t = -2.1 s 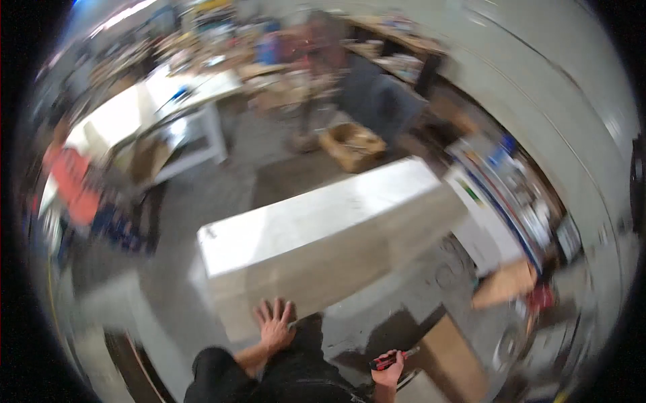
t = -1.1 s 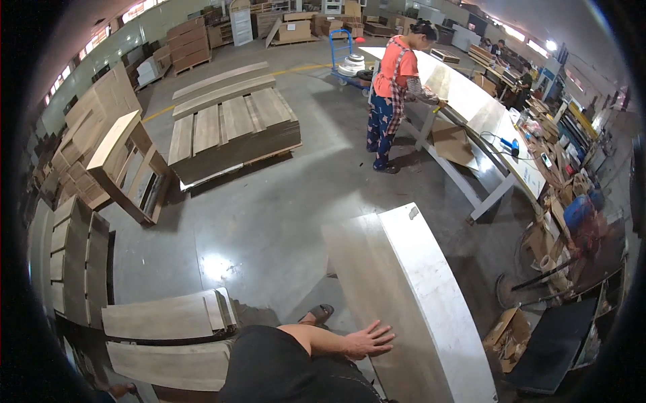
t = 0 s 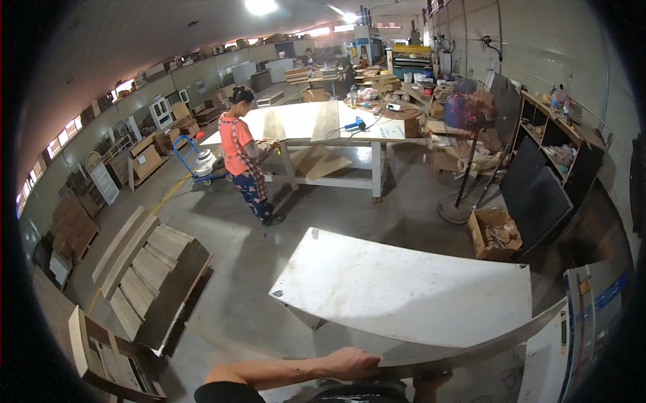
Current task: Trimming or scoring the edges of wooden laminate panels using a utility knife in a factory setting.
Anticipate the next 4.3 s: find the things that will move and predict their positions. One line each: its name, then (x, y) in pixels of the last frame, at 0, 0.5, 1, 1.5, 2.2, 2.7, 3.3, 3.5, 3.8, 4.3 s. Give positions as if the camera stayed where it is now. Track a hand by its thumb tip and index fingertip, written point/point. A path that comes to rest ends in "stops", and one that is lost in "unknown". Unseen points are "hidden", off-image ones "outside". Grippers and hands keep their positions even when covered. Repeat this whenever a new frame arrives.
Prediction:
red and black utility knife: (399, 334) (325, 304) (234, 308) (206, 266) (192, 218) (199, 179) (196, 156) (187, 149) (182, 159) (175, 173)
long gray-brown laminate panel: (424, 367) (305, 277) (114, 294) (100, 305) (108, 268) (151, 235) (155, 207) (154, 199) (155, 198) (142, 216)
left hand: (377, 369)/(371, 365) (241, 372)/(238, 363) (148, 356)/(141, 348) (91, 280)/(83, 282) (91, 233)/(91, 240) (129, 227)/(130, 231) (152, 220)/(155, 223) (156, 217)/(160, 219) (161, 218)/(165, 220) (161, 214)/(166, 217)
right hand: (451, 364)/(444, 356) (318, 308)/(304, 292) (226, 304)/(226, 301) (201, 267)/(205, 269) (189, 213)/(190, 217) (197, 182)/(198, 184) (194, 157)/(196, 159) (185, 150)/(188, 153) (183, 151)/(187, 153) (173, 176)/(176, 178)

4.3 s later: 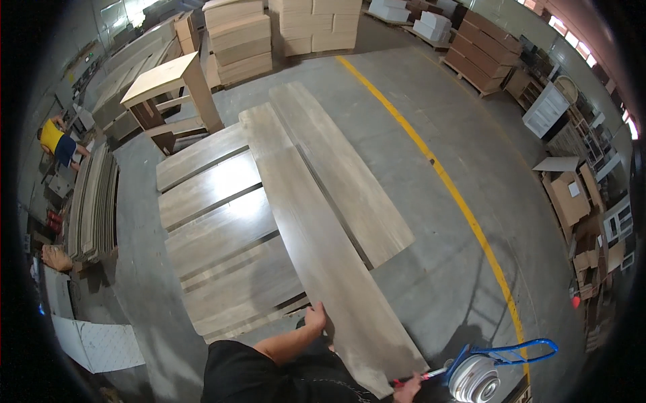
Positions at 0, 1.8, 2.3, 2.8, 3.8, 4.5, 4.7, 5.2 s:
red and black utility knife: (419, 378) (380, 332) (382, 344) (314, 346) (155, 287) (119, 249) (117, 252) (78, 211)
long gray-brown laminate panel: (321, 252) (302, 203) (158, 158) stops
left hand: (322, 301)/(319, 308) (324, 284)/(320, 287) (274, 337)/(273, 338) (246, 387)/(250, 389) (164, 375)/(167, 377) (83, 284)/(87, 287) (76, 268)/(80, 271) (79, 273)/(82, 277)
right hand: (416, 371)/(413, 369) (367, 325)/(370, 325) (370, 341)/(369, 345) (303, 346)/(308, 345) (149, 295)/(152, 290) (120, 258)/(120, 256) (115, 255)/(118, 254) (76, 214)/(78, 215)

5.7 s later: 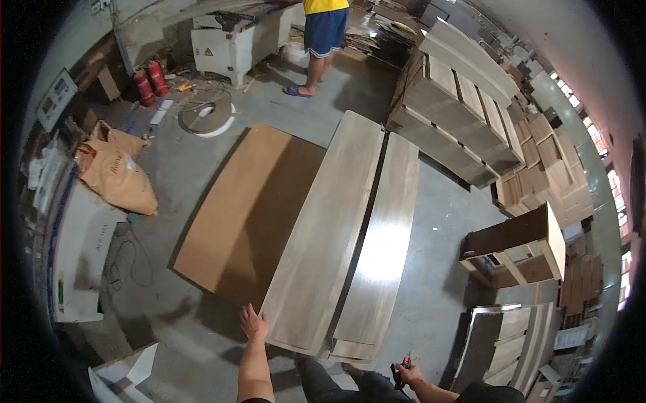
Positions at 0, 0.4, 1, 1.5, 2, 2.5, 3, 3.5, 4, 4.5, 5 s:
red and black utility knife: (404, 368) (378, 316) (407, 284) (370, 323) outside outside outside outside outside outside outside
long gray-brown laminate panel: (325, 232) (328, 226) (363, 254) (298, 308) outside outside outside hidden hidden outside hidden
left hand: (265, 311)/(251, 304) (270, 305)/(267, 312) (351, 353)/(332, 347) outside outside outside outside unknown
right hand: (396, 365)/(399, 369) (369, 314)/(370, 319) (416, 265)/(403, 271) (364, 320)/(351, 309) outside outside outside unknown

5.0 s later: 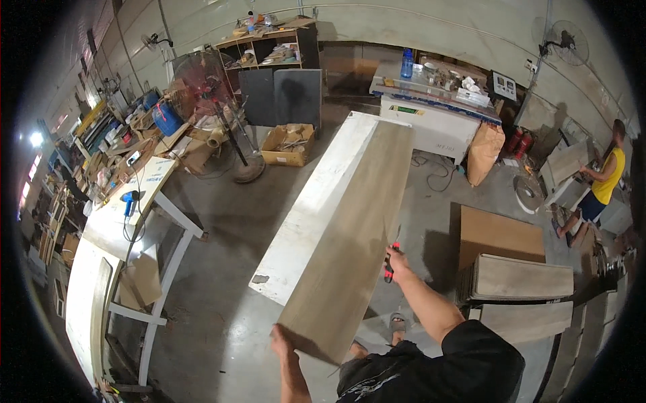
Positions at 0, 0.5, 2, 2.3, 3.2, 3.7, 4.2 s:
red and black utility knife: (391, 260) (368, 325) (365, 343) (365, 344) (399, 350) (372, 354) (357, 402)
long gray-brown laminate panel: (355, 237) (360, 226) (346, 260) stops
left hand: (275, 323)/(285, 327) (322, 324)/(317, 324) (322, 299)/(313, 284) unknown
right hand: (385, 247)/(383, 251) (362, 313)/(360, 316) (368, 348)/(368, 340) (370, 344)/(369, 340) (393, 347)/(394, 349) (364, 352)/(367, 352) (354, 402)/(349, 401)

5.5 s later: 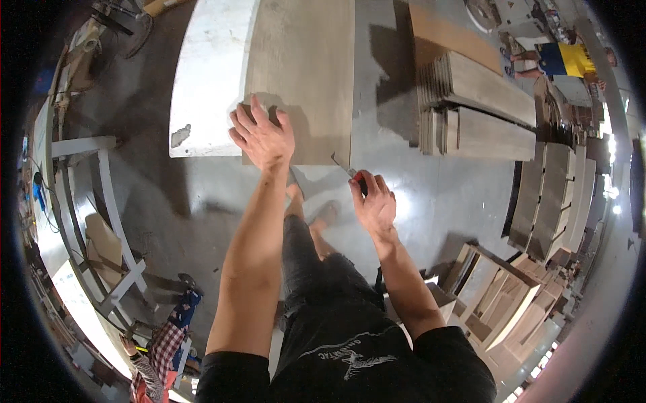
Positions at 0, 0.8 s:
red and black utility knife: (356, 178) (360, 68)
right hand: (354, 181)/(359, 180) (357, 69)/(363, 71)

